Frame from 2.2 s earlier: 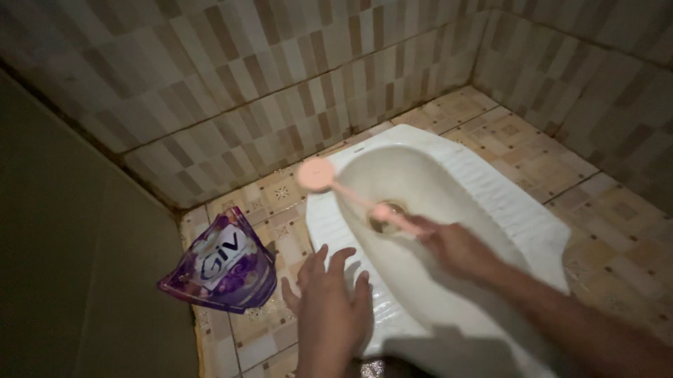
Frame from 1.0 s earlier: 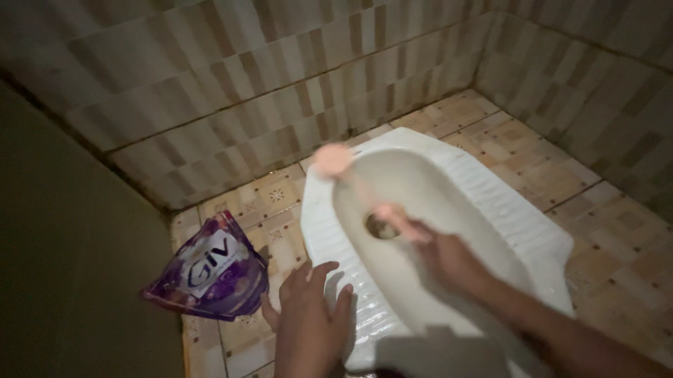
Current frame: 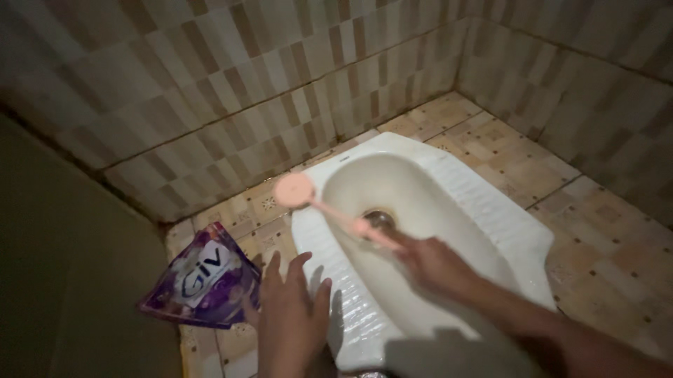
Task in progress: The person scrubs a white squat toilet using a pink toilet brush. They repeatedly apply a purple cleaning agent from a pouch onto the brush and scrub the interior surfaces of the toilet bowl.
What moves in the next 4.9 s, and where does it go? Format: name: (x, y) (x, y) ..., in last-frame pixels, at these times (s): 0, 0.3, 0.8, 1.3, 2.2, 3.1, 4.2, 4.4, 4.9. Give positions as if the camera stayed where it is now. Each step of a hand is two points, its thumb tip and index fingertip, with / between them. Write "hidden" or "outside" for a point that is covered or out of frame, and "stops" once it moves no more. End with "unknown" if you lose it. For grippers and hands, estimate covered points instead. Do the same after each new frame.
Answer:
pink toilet brush: (361, 227) (391, 200) (358, 226) (362, 223) (357, 231) (392, 202) (427, 184) (371, 236) (394, 211)
left hand: (328, 285)/(307, 251) (329, 289)/(310, 255) (331, 292)/(313, 259) (338, 291)/(321, 258) (344, 291)/(327, 259) (339, 291)/(322, 259) stops
right hand: (406, 244)/(395, 225) (413, 221)/(403, 202) (403, 245)/(387, 224) (406, 247)/(395, 227) (402, 258)/(391, 233) (412, 231)/(406, 212) (441, 218)/(434, 200) (415, 251)/(402, 229) (425, 241)/(416, 219)

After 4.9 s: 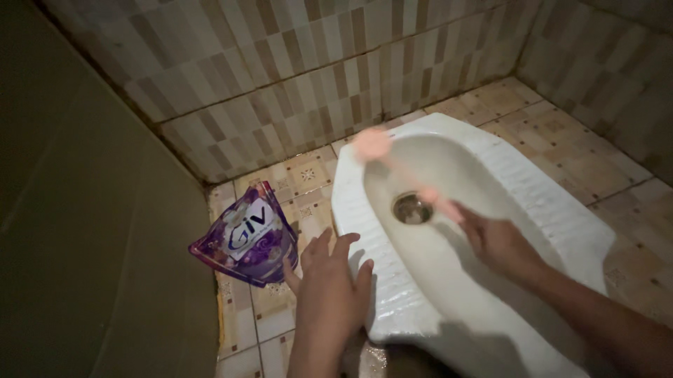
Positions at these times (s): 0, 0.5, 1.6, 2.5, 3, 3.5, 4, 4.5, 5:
pink toilet brush: (429, 195) (427, 190) (421, 203) (434, 189) (407, 230) (423, 204) (372, 230) (406, 214) (415, 192)
left hand: (368, 267)/(356, 233) (369, 272)/(354, 236) (380, 277)/(370, 240) (383, 277)/(373, 240) (388, 277)/(377, 242) (394, 273)/(382, 235) (527, 275)/(510, 251) (532, 303)/(519, 273) (535, 332)/(521, 264)
right hand: (459, 229)/(452, 206) (455, 216)/(447, 192) (454, 235)/(446, 212) (455, 229)/(450, 207) (449, 251)/(437, 224) (446, 244)/(439, 218) (402, 249)/(389, 227) (428, 250)/(414, 221) (438, 229)/(423, 204)

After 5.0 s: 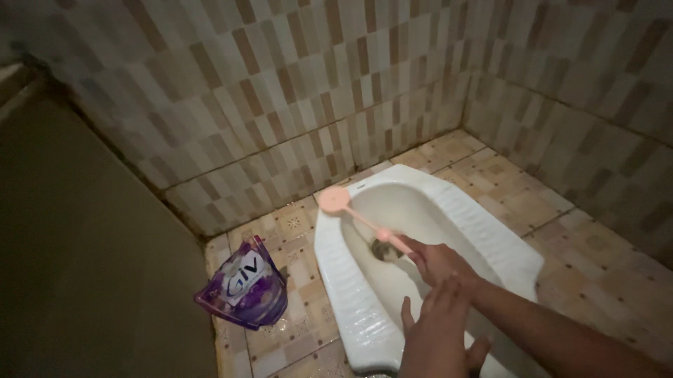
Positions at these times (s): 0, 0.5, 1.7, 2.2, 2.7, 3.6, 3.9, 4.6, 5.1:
pink toilet brush: (384, 233) (375, 257) (383, 242) (366, 268) (383, 251) (384, 246) (381, 247) (383, 253) (396, 237)
left hand: (486, 345)/(470, 287) (476, 348)/(465, 297) (473, 360)/(462, 300) (465, 345)/(459, 283) (464, 353)/(455, 296) (495, 373)/(488, 308) outside/(494, 314) (487, 375)/(480, 310) (490, 375)/(483, 310)
right hand: (406, 263)/(393, 243) (405, 275)/(391, 250) (404, 265)/(394, 246) (403, 280)/(398, 258) (410, 274)/(400, 257) (406, 276)/(394, 258) (402, 282)/(396, 272) (406, 280)/(396, 252) (417, 267)/(406, 248)

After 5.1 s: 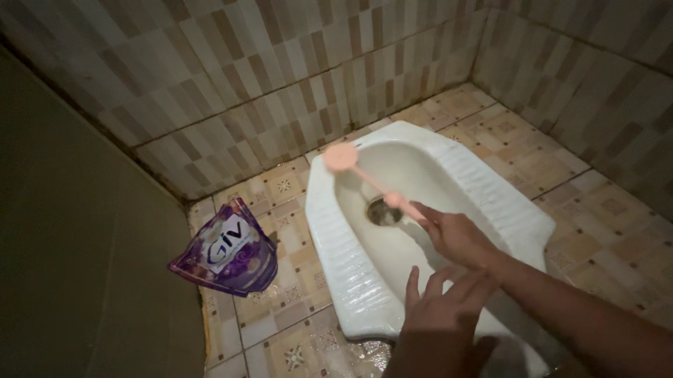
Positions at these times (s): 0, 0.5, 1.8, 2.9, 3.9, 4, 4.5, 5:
pink toilet brush: (393, 198) (375, 232) (382, 213) (381, 219) (386, 216) (371, 229) (388, 235) (369, 211)
left hand: (493, 344)/(490, 277) (483, 333)/(480, 272) (481, 341)/(479, 274) (476, 335)/(473, 278) (478, 320)/(492, 273) (483, 321)/(501, 278) (485, 322)/(501, 283) (484, 306)/(496, 275)
right hand: (416, 231)/(404, 210) (394, 253)/(387, 223) (409, 241)/(399, 221) (409, 248)/(404, 224) (456, 308)/(435, 269) (454, 306)/(433, 266) (447, 291)/(429, 254) (409, 274)/(397, 242)

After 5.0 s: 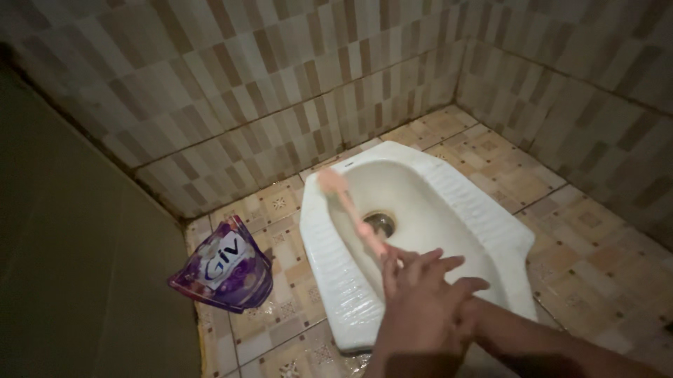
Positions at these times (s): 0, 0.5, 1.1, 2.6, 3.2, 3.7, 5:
pink toilet brush: (364, 229) (371, 239) (364, 229) (402, 201) (394, 197) (363, 216) (396, 187)
purple Giv soap pouch: (225, 269) (225, 269) (225, 269) (225, 269) (225, 269) (225, 269) (266, 183)
left hand: (470, 318)/(480, 288) (455, 331)/(463, 278) (458, 341)/(460, 285) (445, 327)/(445, 276) (445, 321)/(447, 277) (439, 324)/(440, 276) (239, 184)/(237, 191)
right hand: (402, 290)/(390, 259) (398, 264)/(385, 236) (391, 247)/(377, 228) (418, 228)/(410, 204) (403, 221)/(398, 212) (390, 237)/(382, 225) (428, 208)/(418, 201)

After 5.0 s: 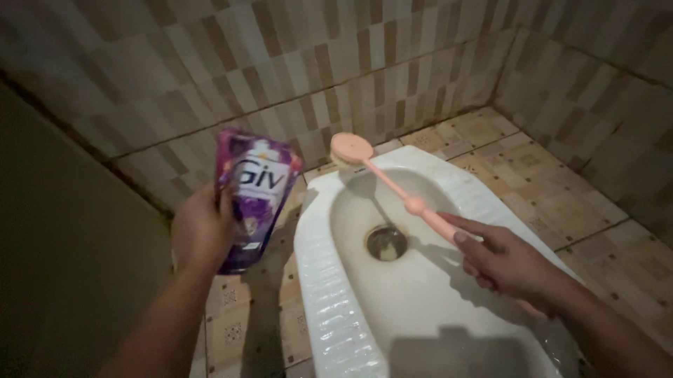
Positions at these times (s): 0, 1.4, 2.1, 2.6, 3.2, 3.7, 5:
pink toilet brush: (414, 205) (412, 229) (489, 165) (528, 173) (410, 229) (385, 218) (373, 264)
purple Giv soap pouch: (252, 200) (267, 207) (362, 159) (368, 159) (240, 176) (228, 217) (214, 277)
left hand: (229, 191)/(228, 197) (259, 182)/(262, 181) (348, 138)/(349, 138) (357, 150)/(355, 144) (223, 175)/(221, 182) (209, 224)/(216, 228) (396, 324)/(375, 296)
right hand: (454, 236)/(441, 223) (457, 254)/(440, 234) (517, 205)/(511, 186) (557, 211)/(551, 192) (453, 251)/(444, 243) (415, 244)/(403, 229) (402, 301)/(393, 277)

